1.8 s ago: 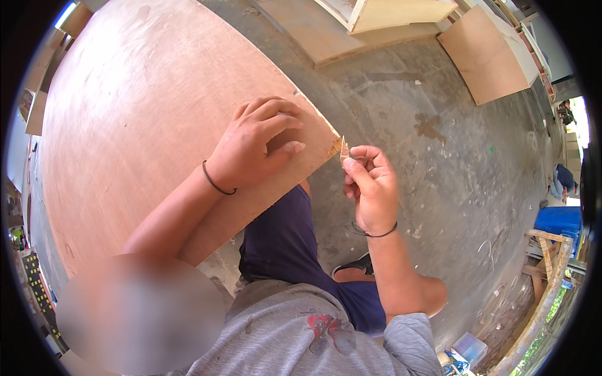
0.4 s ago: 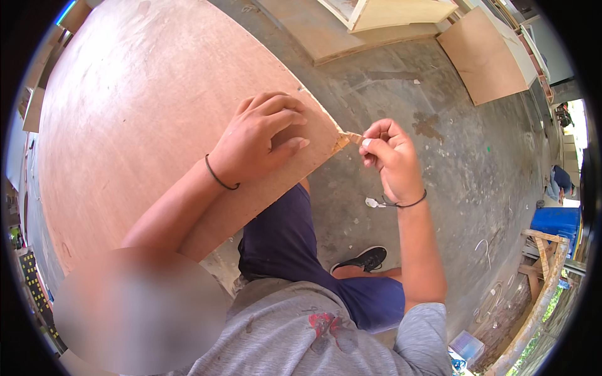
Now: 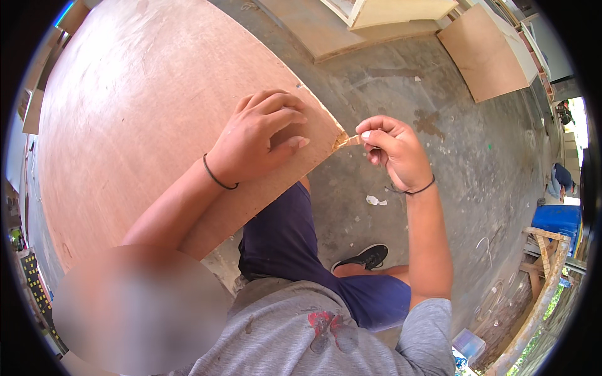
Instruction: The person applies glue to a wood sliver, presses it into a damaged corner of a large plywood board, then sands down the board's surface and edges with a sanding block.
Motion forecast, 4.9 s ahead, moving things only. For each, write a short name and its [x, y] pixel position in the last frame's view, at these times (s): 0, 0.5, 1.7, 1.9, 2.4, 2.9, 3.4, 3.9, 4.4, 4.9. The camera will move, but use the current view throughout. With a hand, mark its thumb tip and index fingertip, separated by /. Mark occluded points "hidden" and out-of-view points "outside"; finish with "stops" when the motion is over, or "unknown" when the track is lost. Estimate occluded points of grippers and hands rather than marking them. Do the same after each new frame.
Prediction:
left hand: [299, 141]/[301, 122] [298, 140]/[300, 120] [310, 144]/[312, 111] [336, 153]/[337, 106] [337, 157]/[333, 116] [338, 156]/[333, 116] [337, 158]/[335, 115] [330, 159]/[337, 118] [333, 152]/[337, 118] [331, 133]/[334, 122]
right hand: [368, 133]/[361, 129] [354, 129]/[359, 114] [347, 129]/[363, 122] [350, 130]/[362, 132] [354, 140]/[351, 130] [357, 142]/[354, 136] [355, 142]/[354, 137] [354, 143]/[353, 138] [353, 144]/[354, 138] [344, 148]/[350, 141]

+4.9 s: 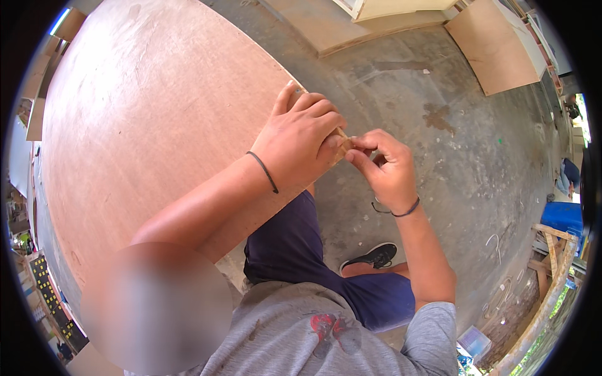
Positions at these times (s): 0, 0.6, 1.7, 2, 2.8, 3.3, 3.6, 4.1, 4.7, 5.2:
left hand: [334, 139]/[338, 126] [338, 151]/[340, 125] [334, 151]/[340, 125] [333, 146]/[338, 127] [328, 137]/[344, 117] [328, 137]/[341, 123] [338, 142]/[340, 126] [342, 158]/[338, 130] [323, 166]/[338, 133] [315, 173]/[342, 137]
right hand: [349, 155]/[355, 147] [353, 155]/[353, 136] [363, 138]/[354, 132] [350, 132]/[344, 142] [343, 141]/[343, 141] [339, 148]/[345, 144] [327, 167]/[344, 147] [374, 184]/[385, 163] [372, 212]/[383, 206] [369, 203]/[388, 196]

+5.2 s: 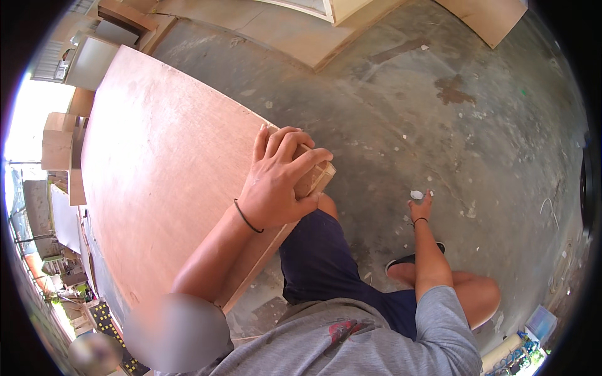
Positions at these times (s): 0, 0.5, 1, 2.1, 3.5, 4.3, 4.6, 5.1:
white glue bottle: [417, 196] [416, 196] [414, 196] [413, 197] [325, 203] [292, 211] [294, 211] [329, 200]
left hand: [313, 195]/[327, 155] [314, 194]/[324, 159] [319, 186]/[328, 159] [319, 179]/[326, 155] [331, 189]/[327, 141] unknown
right hand: [409, 202]/[427, 189] [413, 199]/[418, 193] [412, 200]/[418, 192] [412, 199]/[418, 193] [383, 185]/[381, 158] [369, 188]/[363, 163] [370, 188]/[363, 161] [379, 184]/[378, 159]

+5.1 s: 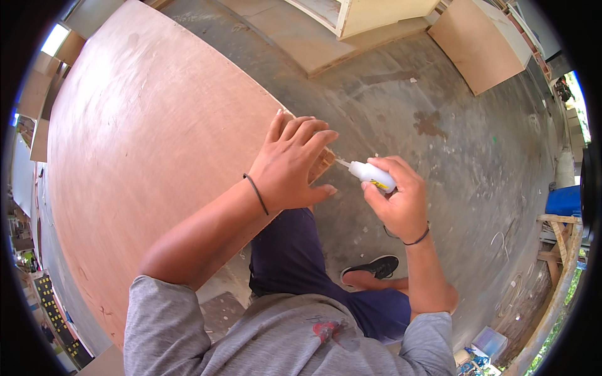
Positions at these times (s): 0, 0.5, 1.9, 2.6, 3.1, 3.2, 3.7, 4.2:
white glue bottle: [373, 176] [370, 179] [362, 182] [366, 173] [364, 174] [366, 173] [358, 183] [357, 188]
right hand: [370, 184]/[373, 163] [367, 186]/[371, 165] [361, 189]/[362, 166] [364, 179]/[367, 156] [363, 181]/[365, 159] [363, 180]/[366, 159] [357, 191]/[360, 169] [355, 195]/[358, 174]

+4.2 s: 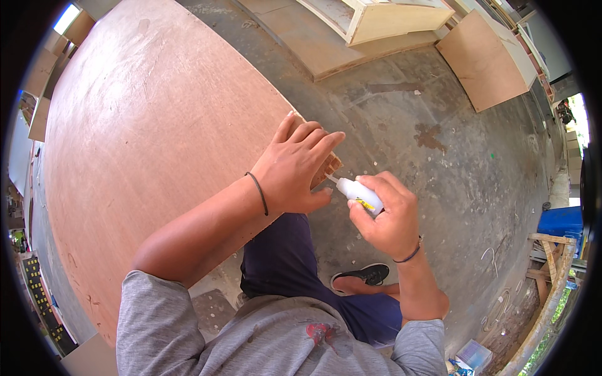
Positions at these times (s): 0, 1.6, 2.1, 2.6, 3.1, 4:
white glue bottle: [360, 196] [378, 179] [417, 189] [410, 179] [384, 178] [329, 261]
right hand: [358, 202]/[362, 182] [374, 185]/[382, 166] [415, 191]/[420, 178] [409, 182]/[413, 171] [383, 181]/[386, 168] [342, 214]/[343, 205]

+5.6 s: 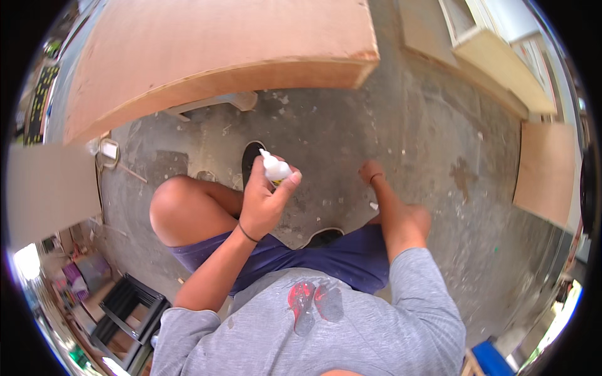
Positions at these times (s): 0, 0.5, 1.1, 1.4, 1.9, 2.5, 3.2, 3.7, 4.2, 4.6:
white glue bottle: [276, 170] [320, 170] [319, 176] [337, 180] [335, 196] [348, 189] [341, 194] [337, 194] [339, 200] [327, 174]
small white bottle cap: [373, 206] [367, 186] [353, 150] [355, 192] [354, 217] [350, 215] [345, 215] [341, 215] [343, 220] [324, 209]
left hand: [314, 179]/[304, 163] [337, 180]/[326, 167] [334, 185]/[324, 167] [341, 195]/[340, 176] [344, 205]/[342, 192] [348, 198]/[345, 186] [344, 204]/[340, 190] [341, 206]/[336, 194] [341, 207]/[334, 196] [347, 181]/[331, 141]
right hand: [379, 174]/[381, 175] [380, 217]/[384, 207] [353, 150]/[353, 149] [353, 178]/[355, 165] [351, 203]/[351, 192] [360, 196]/[359, 184] [353, 202]/[359, 189] [350, 202]/[362, 198] [347, 209]/[359, 205] [336, 172]/[343, 168]

